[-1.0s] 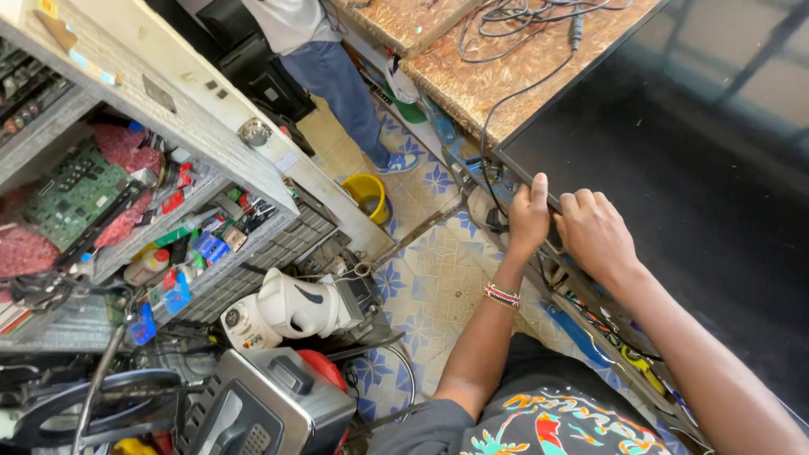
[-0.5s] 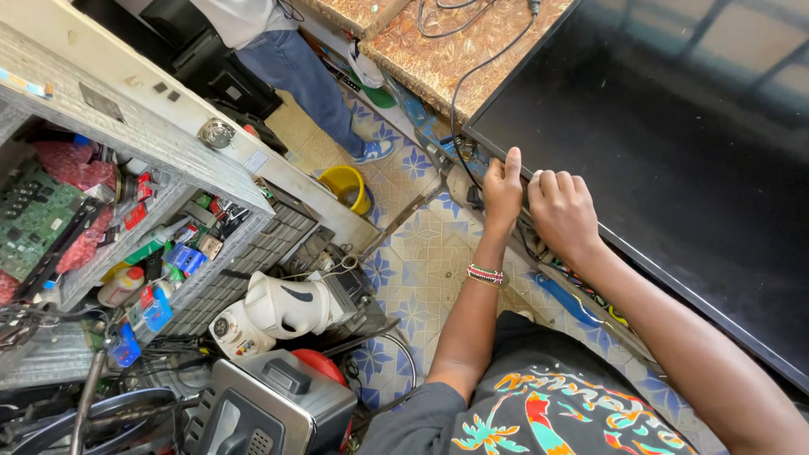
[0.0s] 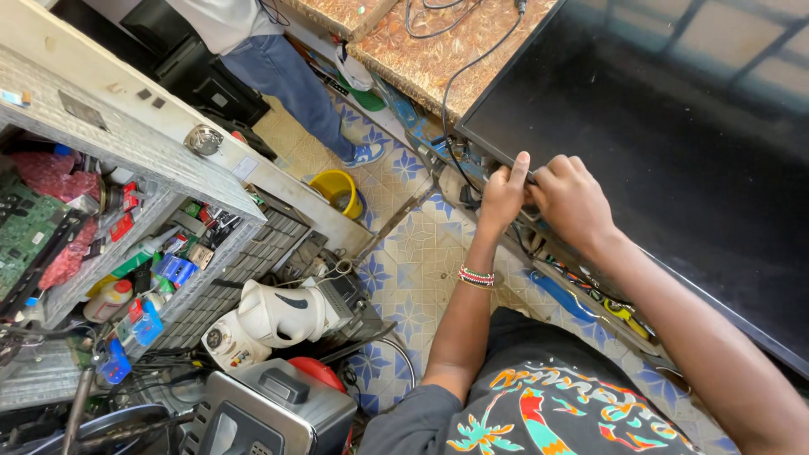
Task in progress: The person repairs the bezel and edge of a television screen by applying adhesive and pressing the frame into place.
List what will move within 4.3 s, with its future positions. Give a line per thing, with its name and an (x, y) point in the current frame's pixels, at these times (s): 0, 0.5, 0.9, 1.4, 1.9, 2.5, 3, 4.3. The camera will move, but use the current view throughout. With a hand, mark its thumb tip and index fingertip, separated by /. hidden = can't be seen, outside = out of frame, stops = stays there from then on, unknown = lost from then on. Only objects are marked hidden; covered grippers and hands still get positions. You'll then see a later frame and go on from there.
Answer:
large black flat-screen television: (689, 158) (692, 161) (694, 162) (701, 162) (722, 160) (739, 169) (747, 170) outside
left hand: (523, 156)/(527, 184) (489, 147)/(501, 165) (483, 133)/(477, 147) (475, 130)/(478, 147) (575, 182)/(565, 206) (562, 198)/(564, 210) (564, 198)/(559, 205) (792, 328)/(778, 344)
right hand: (532, 188)/(542, 180) (536, 183)/(545, 182) (552, 200)/(560, 189) (539, 187)/(546, 185) (592, 219)/(602, 221) (612, 234)/(613, 231) (613, 241)/(632, 237) outside

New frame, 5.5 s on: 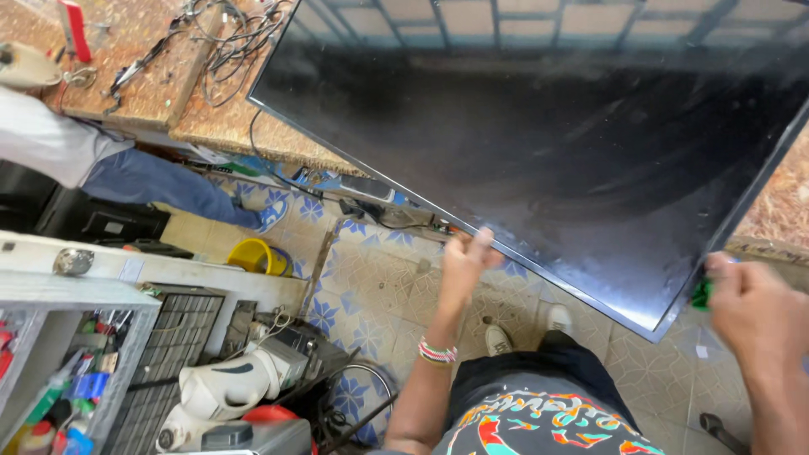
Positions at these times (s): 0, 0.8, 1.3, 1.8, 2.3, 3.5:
large black flat-screen television: (544, 114) (551, 148) (576, 164) (582, 156) (557, 152) (572, 120)
left hand: (487, 230)/(481, 239) (595, 295)/(567, 303) (590, 289)/(565, 294) (564, 278)/(562, 277) (505, 255)/(500, 256) (493, 235)/(515, 252)
right hand: (716, 255)/(725, 289) (545, 273)/(526, 275) (537, 268)/(523, 270) (513, 255)/(504, 261) (486, 242)/(484, 243) (475, 190)/(442, 181)

